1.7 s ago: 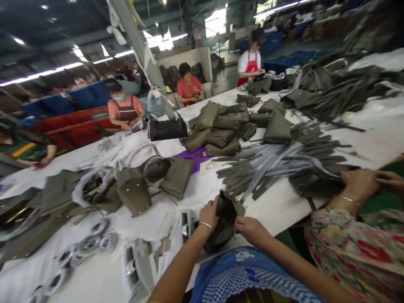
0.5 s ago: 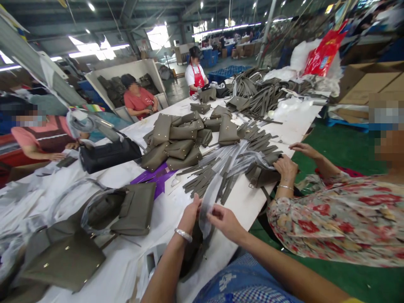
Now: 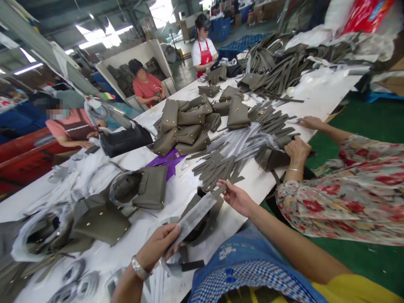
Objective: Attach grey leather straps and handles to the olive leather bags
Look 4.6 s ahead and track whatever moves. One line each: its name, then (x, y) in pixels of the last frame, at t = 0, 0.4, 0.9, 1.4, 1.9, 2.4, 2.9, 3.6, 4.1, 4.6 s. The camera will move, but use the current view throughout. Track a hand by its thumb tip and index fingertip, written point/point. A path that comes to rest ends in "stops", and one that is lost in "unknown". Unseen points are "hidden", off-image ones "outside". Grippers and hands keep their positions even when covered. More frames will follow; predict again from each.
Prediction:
grey leather strap in plastic wrap: (193, 219) (168, 235) (154, 247) (171, 248) (164, 253) (157, 262) (155, 264) (153, 263) (150, 274) (153, 267)
left hand: (182, 227)/(181, 241) (155, 243)/(149, 259) (194, 226)/(197, 225) (190, 227)/(195, 211) (193, 227)/(196, 219) (199, 223)/(200, 228) (193, 224)/(193, 234) (192, 223)/(192, 235) (207, 215)/(209, 217) (202, 207)/(203, 210)
right hand: (228, 181)/(221, 182) (216, 194)/(213, 195) (217, 202)/(215, 203) (224, 207)/(221, 197) (225, 204)/(222, 201) (226, 198)/(220, 202) (226, 196)/(220, 201) (224, 197)/(218, 201) (212, 206)/(208, 205) (209, 196)/(200, 190)

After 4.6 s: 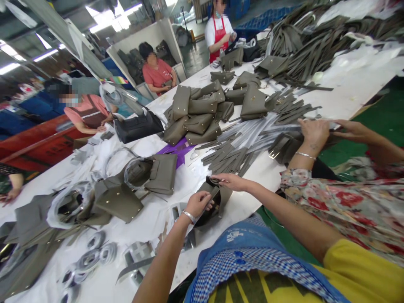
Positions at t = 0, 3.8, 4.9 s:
olive leather bag: (211, 202) (206, 212) (220, 211)
grey leather strap in plastic wrap: (165, 244) (177, 241) (171, 250)
left hand: (212, 195)/(213, 198) (230, 208)/(227, 202) (227, 210)/(223, 204)

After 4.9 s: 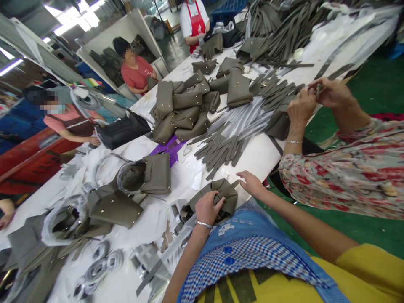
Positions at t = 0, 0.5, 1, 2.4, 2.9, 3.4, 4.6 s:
grey leather strap in plastic wrap: (174, 246) (173, 246) (174, 248) (180, 244) (179, 277) (185, 270) (185, 270)
small white glue bottle: hidden hidden hidden hidden hidden (246, 158) (239, 189)
left hand: (224, 199)/(219, 193) (220, 197)/(217, 195) (221, 193)/(218, 193) (219, 195)/(216, 196) (219, 194)/(213, 193) (220, 191)/(215, 190) (218, 190)/(216, 191)
right hand: (238, 181)/(235, 177) (224, 196)/(223, 193) (225, 191)/(223, 190) (227, 183)/(224, 186) (232, 179)/(224, 179) (249, 168)/(243, 154) (231, 191)/(231, 191)

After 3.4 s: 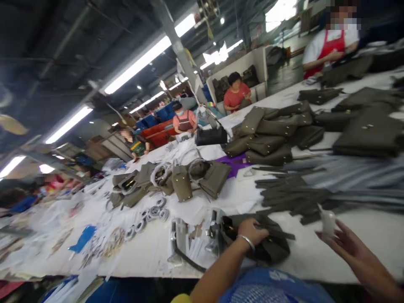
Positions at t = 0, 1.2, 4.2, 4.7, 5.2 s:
olive leather bag: (262, 240) (252, 236) hidden (224, 231) (224, 231)
grey leather strap in plastic wrap: (199, 266) (199, 266) hidden (246, 209) (208, 208)
small white glue bottle: (328, 222) (296, 248) hidden hidden hidden
right hand: (327, 238)/(326, 216) (283, 241)/(282, 241) unknown

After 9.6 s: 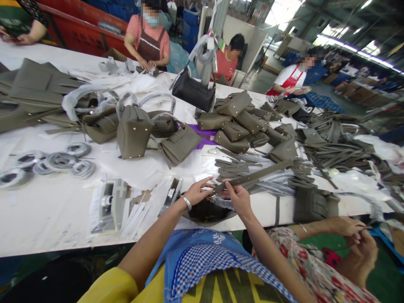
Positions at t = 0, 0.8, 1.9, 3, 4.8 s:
grey leather strap in plastic wrap: (224, 200) (223, 199) (219, 205) (232, 203) (212, 208)
left hand: (214, 192)/(213, 178) (205, 195)/(205, 186) (206, 199)/(205, 192) unknown
right hand: (227, 184)/(223, 182) (247, 173)/(241, 169) (224, 192)/(228, 203) (232, 194)/(230, 198) (210, 185)/(209, 186)

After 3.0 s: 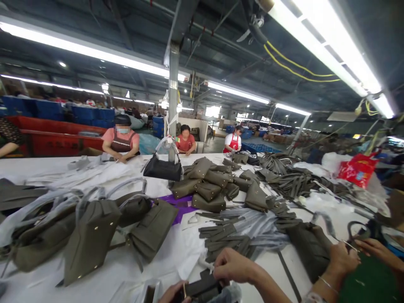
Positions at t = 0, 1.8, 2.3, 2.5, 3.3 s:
grey leather strap in plastic wrap: (224, 294) outside outside outside outside
right hand: (220, 277)/(220, 285) (190, 274)/(191, 278) (190, 276)/(195, 286) (187, 292)/(195, 302) (184, 299)/outside

